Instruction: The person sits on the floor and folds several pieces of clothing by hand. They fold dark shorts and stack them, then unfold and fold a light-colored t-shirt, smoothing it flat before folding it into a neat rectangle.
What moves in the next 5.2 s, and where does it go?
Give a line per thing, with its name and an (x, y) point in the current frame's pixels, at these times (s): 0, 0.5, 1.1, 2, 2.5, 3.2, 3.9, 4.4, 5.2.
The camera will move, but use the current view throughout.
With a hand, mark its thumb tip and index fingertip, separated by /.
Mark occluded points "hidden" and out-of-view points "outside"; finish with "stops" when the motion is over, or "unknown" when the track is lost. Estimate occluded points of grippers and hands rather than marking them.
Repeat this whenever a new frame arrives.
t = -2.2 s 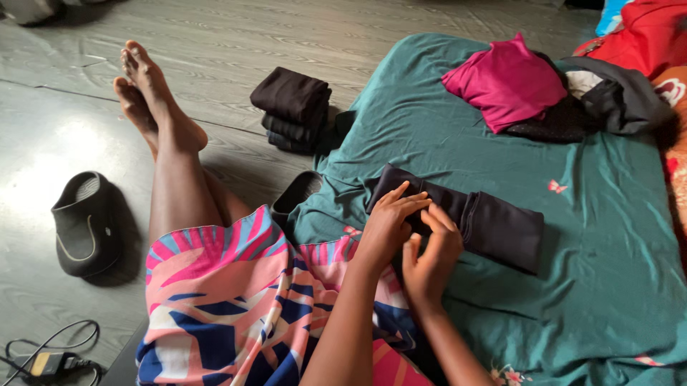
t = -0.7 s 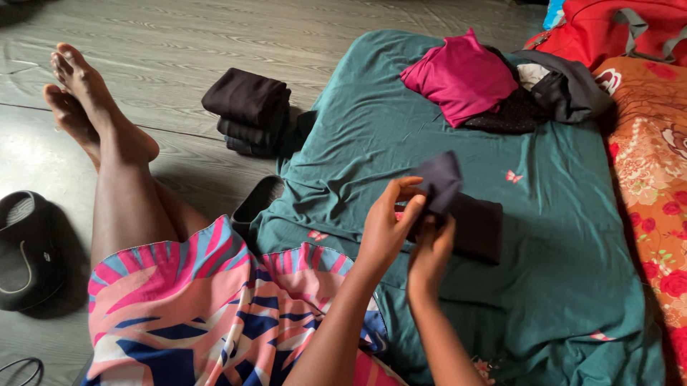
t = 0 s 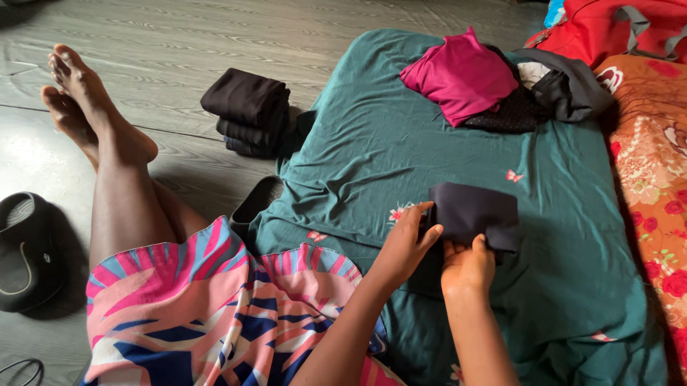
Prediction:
dark navy shorts: (474, 218) (472, 223) (472, 221) (470, 213) (476, 221) (521, 222) (471, 234) (458, 232) (448, 227)
left hand: (441, 227)/(431, 203) (444, 259)/(464, 222) (442, 251)/(465, 231) (447, 251)/(465, 220) (446, 261)/(467, 226) (469, 256)/(485, 243) (438, 220)/(440, 231) (423, 216)/(427, 219) (424, 211)/(424, 214)
right hand: (485, 236)/(474, 221) (480, 237)/(462, 230) (506, 265)/(528, 259) (476, 222)/(497, 200) (496, 229)/(500, 230) (537, 229)/(549, 235) (432, 263)/(448, 227) (444, 252)/(439, 237) (444, 242)/(469, 212)

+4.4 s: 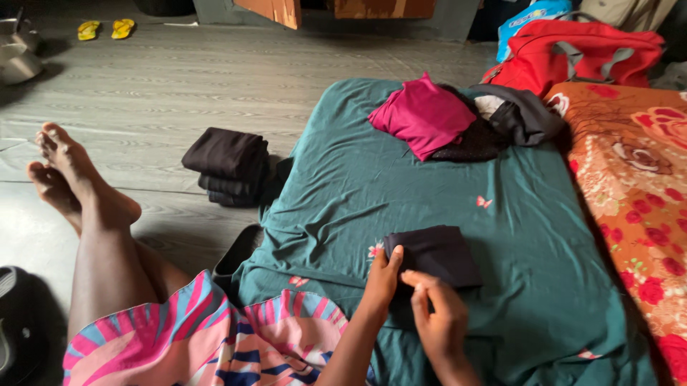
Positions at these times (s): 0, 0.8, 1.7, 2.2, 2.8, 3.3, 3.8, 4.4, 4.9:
dark navy shorts: (434, 258) (423, 255) (429, 244) (418, 229) (436, 261) (388, 263) (384, 261) (371, 259) (363, 261)
left hand: (399, 247)/(404, 249) (399, 242)/(400, 245) (398, 241)/(395, 229) (393, 237)/(389, 223) (383, 228)/(380, 217) (349, 233)/(396, 232) (346, 237)/(392, 228) (336, 234)/(374, 224) (326, 238)/(352, 226)
right hand: (417, 280)/(411, 266) (420, 270)/(440, 239) (500, 260)/(497, 251) (462, 254)/(449, 250) (438, 259)/(432, 248) (391, 243)/(400, 243) (386, 245)/(388, 220) (375, 247)/(374, 222) (361, 249)/(365, 233)

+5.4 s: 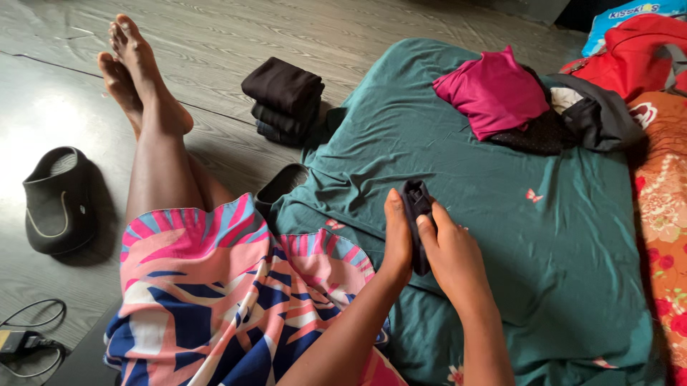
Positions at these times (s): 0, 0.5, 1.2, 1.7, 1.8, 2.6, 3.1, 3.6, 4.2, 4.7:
dark navy shorts: (418, 224) (432, 225) (437, 212) (477, 217) (483, 217) (441, 210) (458, 233) (424, 219) (452, 230) (446, 237)
left hand: (391, 196)/(411, 193) (407, 196)/(405, 182) (404, 193)/(397, 166) (448, 218)/(448, 199) (460, 248)/(456, 207) (430, 219)/(425, 184) (475, 275)/(495, 263) (489, 266)/(513, 218) (396, 186)/(437, 197) (441, 219)/(442, 209)
right hand: (419, 217)/(429, 201) (445, 202)/(453, 210) (428, 215)/(445, 194) (514, 220)/(497, 204) (515, 220)/(496, 207) (502, 216)/(507, 207) (508, 219)/(475, 221) (463, 212)/(438, 205) (488, 214)/(464, 209) (462, 217)/(468, 203)

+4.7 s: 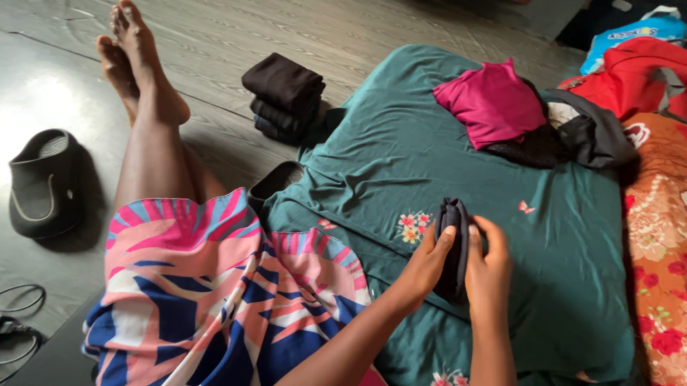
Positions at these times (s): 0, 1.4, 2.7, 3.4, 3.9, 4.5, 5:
dark navy shorts: (453, 249) (451, 231) (465, 235) (463, 214) (430, 227) (445, 236) (475, 225)
left hand: (449, 230)/(451, 220) (447, 232)/(438, 203) (435, 222)/(446, 202) (430, 226)/(425, 214) (422, 220)/(423, 233) (441, 241)/(451, 242) (451, 240)/(448, 246)
right hand: (471, 230)/(478, 216) (465, 220)/(465, 206) (545, 239)/(507, 236) (463, 236)/(484, 215) (404, 277)/(414, 243) (442, 244)/(480, 212) (470, 233)/(469, 227)

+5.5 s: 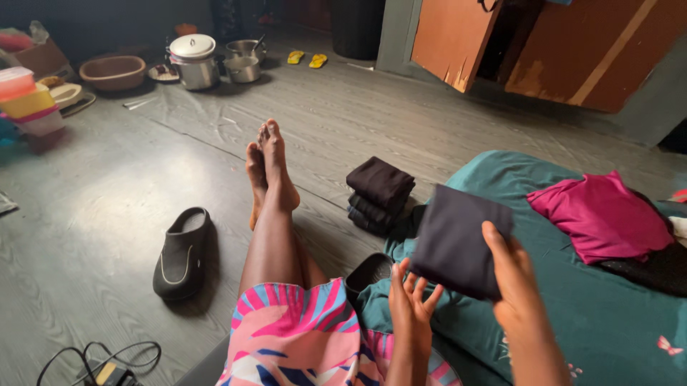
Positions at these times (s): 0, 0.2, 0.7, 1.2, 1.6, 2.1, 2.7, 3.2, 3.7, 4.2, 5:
dark navy shorts: (462, 241) (424, 221) (409, 180) (388, 183) (393, 180) (448, 238) (450, 195) (447, 199) (420, 200) (416, 204) (447, 197)
folded dark brown garment: (380, 182) (380, 182) (380, 182) (380, 182) (380, 182) (380, 182) (380, 182) (380, 182) (378, 175) (378, 172) (344, 158)
left hand: (399, 271)/(411, 264) (372, 242)/(370, 227) (288, 170)/(256, 145) (289, 184)/(255, 150) (288, 181)/(254, 149) (280, 180)/(246, 145) (353, 198)/(351, 198) (354, 189)/(358, 202) (375, 185)/(372, 200) (384, 188)/(364, 198) (336, 178)/(331, 178)
right hand: (489, 229)/(481, 224) (456, 209)/(443, 211) (425, 168)/(424, 176) (400, 169)/(412, 183) (409, 168)/(414, 177) (471, 224)/(458, 221) (475, 195)/(477, 189) (472, 204)/(464, 196) (444, 206)/(434, 199) (441, 208)/(430, 206) (467, 202)/(456, 190)

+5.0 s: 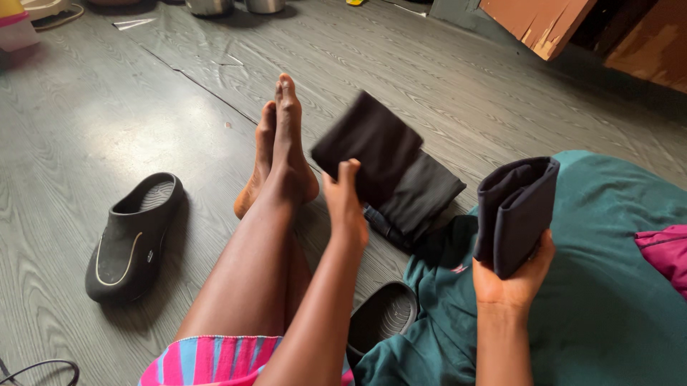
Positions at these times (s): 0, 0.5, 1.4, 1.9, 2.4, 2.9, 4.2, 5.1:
dark navy shorts: (517, 214) (484, 216) (466, 204) (542, 224) (537, 222) (525, 219) (521, 219) (540, 228)
folded dark brown garment: (367, 146) (432, 204) (429, 200) (499, 218) (491, 214) (478, 213) (469, 211) (487, 217)
stack of folded dark gray clothes: (416, 202) (416, 202) (416, 202) (416, 202) (411, 195) (401, 191) (399, 190) (404, 183)
left hand: (353, 163)/(347, 160) (434, 220)/(425, 196) (416, 207)/(418, 192) (413, 202)/(410, 193) (399, 203)/(389, 218) (395, 203)/(382, 211) (445, 235)/(446, 227) (441, 222)/(433, 199)
right hand: (551, 229)/(534, 206) (515, 215)/(503, 207) (516, 210)/(473, 201) (569, 232)/(543, 203) (561, 230)/(542, 202) (549, 227)/(531, 203) (550, 228)/(533, 205) (493, 259)/(555, 243)

